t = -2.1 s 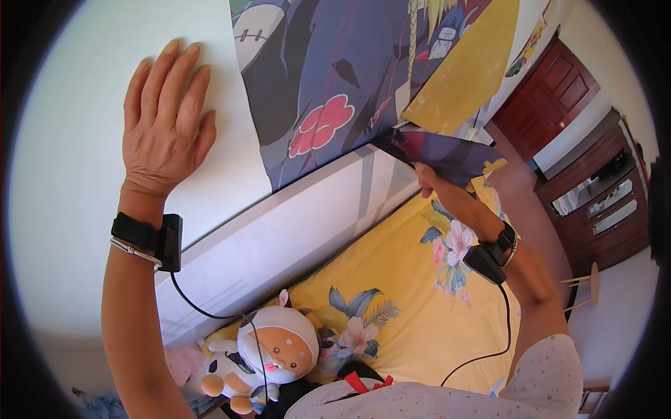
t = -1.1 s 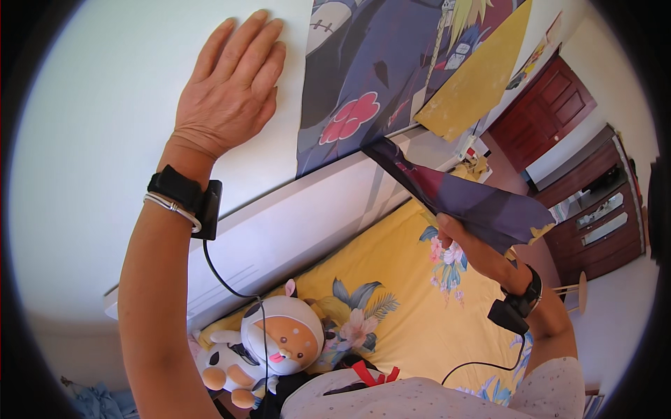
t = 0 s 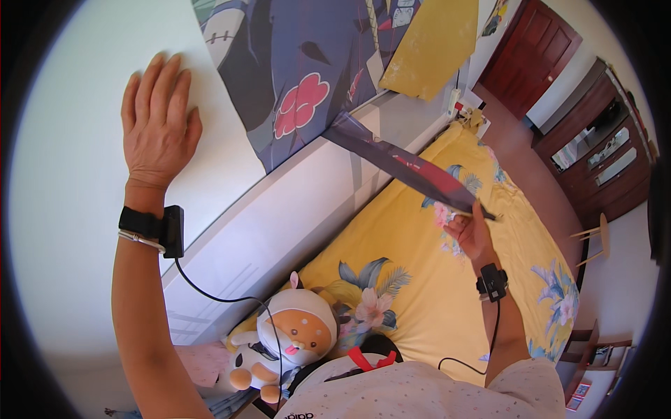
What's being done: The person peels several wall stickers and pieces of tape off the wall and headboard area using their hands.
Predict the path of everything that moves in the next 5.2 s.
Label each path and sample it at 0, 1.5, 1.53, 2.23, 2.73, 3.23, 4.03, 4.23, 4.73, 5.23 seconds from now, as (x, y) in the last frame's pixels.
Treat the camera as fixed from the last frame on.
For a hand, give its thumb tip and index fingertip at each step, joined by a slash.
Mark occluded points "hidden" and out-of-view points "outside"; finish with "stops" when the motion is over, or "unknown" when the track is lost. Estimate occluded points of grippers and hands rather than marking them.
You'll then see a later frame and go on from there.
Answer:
torn purple poster strip: (419, 174) (361, 210) (362, 216) (345, 233) (334, 264) (363, 278) (335, 276) (332, 277) (349, 276) (433, 256)
right hand: (474, 200)/(460, 213) (337, 137)/(337, 145) (337, 136)/(338, 146) (331, 137)/(337, 149) (319, 161)/(323, 175) (325, 223)/(332, 240) (319, 264)/(329, 282) (322, 278)/(334, 298) (358, 295)/(367, 311) (434, 286)/(434, 285)

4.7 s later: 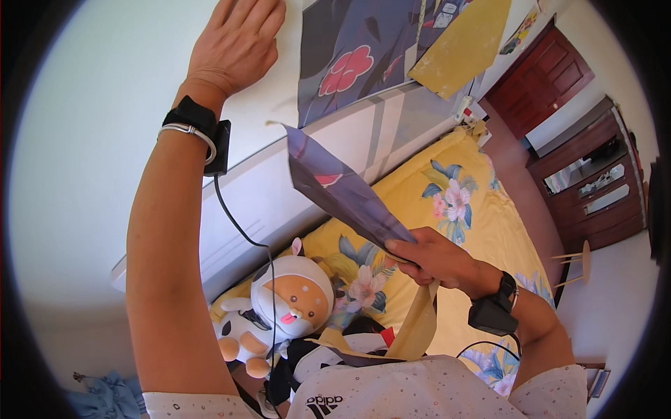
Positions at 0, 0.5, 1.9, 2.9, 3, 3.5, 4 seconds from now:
torn purple poster strip: (383, 225) (461, 223) (398, 217) (380, 229) (391, 227) (421, 266) (446, 261)
left hand: (273, 32)/outside (264, 33)/(282, 1) (397, 226)/(395, 220) (373, 244)/(371, 233) (379, 244)/(378, 238) (396, 265)/(389, 258) (350, 141)/(360, 118)
right hand: (391, 243)/(395, 263) (452, 248)/(450, 250) (427, 253)/(413, 234) (399, 273)/(404, 260) (398, 279)/(400, 261) (409, 266)/(406, 260) (437, 261)/(438, 265)

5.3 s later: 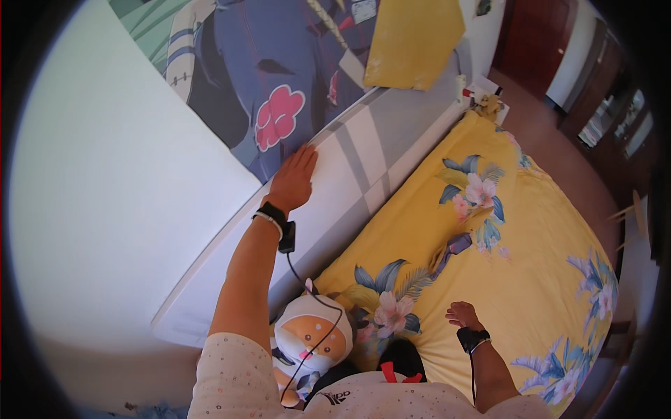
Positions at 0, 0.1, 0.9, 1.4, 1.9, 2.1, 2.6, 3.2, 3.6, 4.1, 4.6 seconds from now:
large anime poster with yellow backing: (309, 42) (309, 42) (309, 42) (322, 28) (337, 18) (325, 59) (281, 144) (342, 93) (420, 15) (385, 25) (389, 9)
left hand: (306, 176)/(315, 149) (301, 182)/(308, 153) (310, 187)/(310, 153) (311, 193)/(312, 158) (311, 194)/(313, 162) (307, 187)/(312, 154) (302, 180)/(313, 153) (305, 180)/(314, 152) (394, 38)/(393, 44) (378, 38)/(383, 37) (396, 32)/(397, 46)
right hand: (454, 301)/(455, 303) (455, 293)/(454, 294) (401, 114)/(406, 114) (379, 89)/(400, 69) (437, 77)/(436, 61) (442, 75)/(439, 72) (446, 84)/(437, 74) (452, 88)/(448, 86) (433, 106)/(425, 82) (438, 106)/(441, 104) (436, 66)/(415, 71)

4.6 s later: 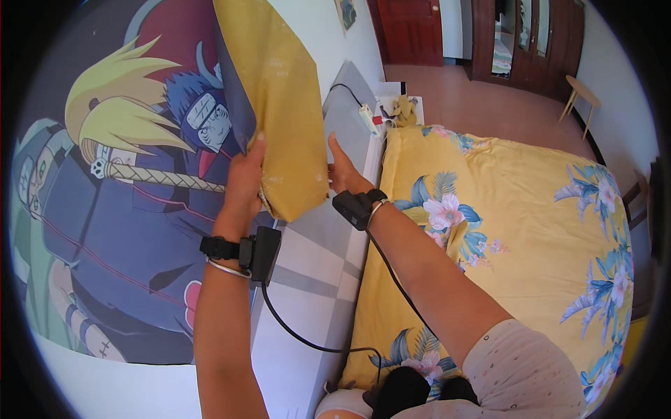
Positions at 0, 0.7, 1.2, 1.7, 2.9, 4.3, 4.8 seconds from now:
large anime poster with yellow backing: (225, 141) (232, 138) (233, 134) (234, 140) (232, 174) (235, 251) (296, 320)
left hand: (265, 133)/(277, 144) (290, 140)/(295, 144) (286, 152)/(291, 149) (289, 179)/(292, 168) (301, 294)/(299, 280) outside/(381, 414) outside
right hand: (331, 130)/(314, 145) (329, 134)/(320, 147) (329, 151)/(317, 162) (329, 169)/(319, 177) (346, 247)/(333, 250) (426, 345)/(403, 347) (492, 368)/(466, 371)

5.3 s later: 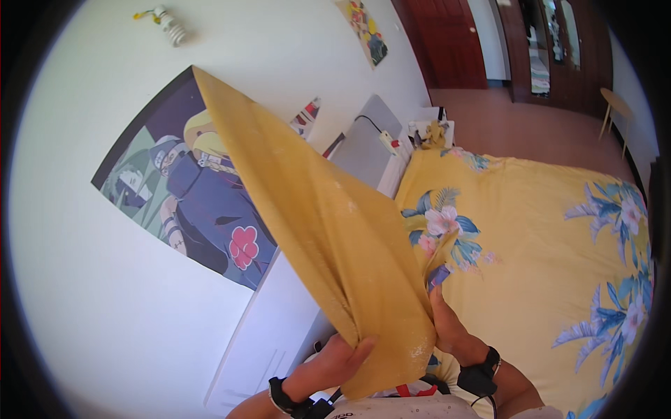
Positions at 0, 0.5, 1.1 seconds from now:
large anime poster with yellow backing: (283, 204) (263, 178) (279, 185)
left hand: (369, 337)/(377, 321) (409, 318)/(406, 315) (346, 285)/(346, 266)
right hand: (429, 286)/(404, 290) (396, 305)/(390, 283) (398, 286)/(398, 272)

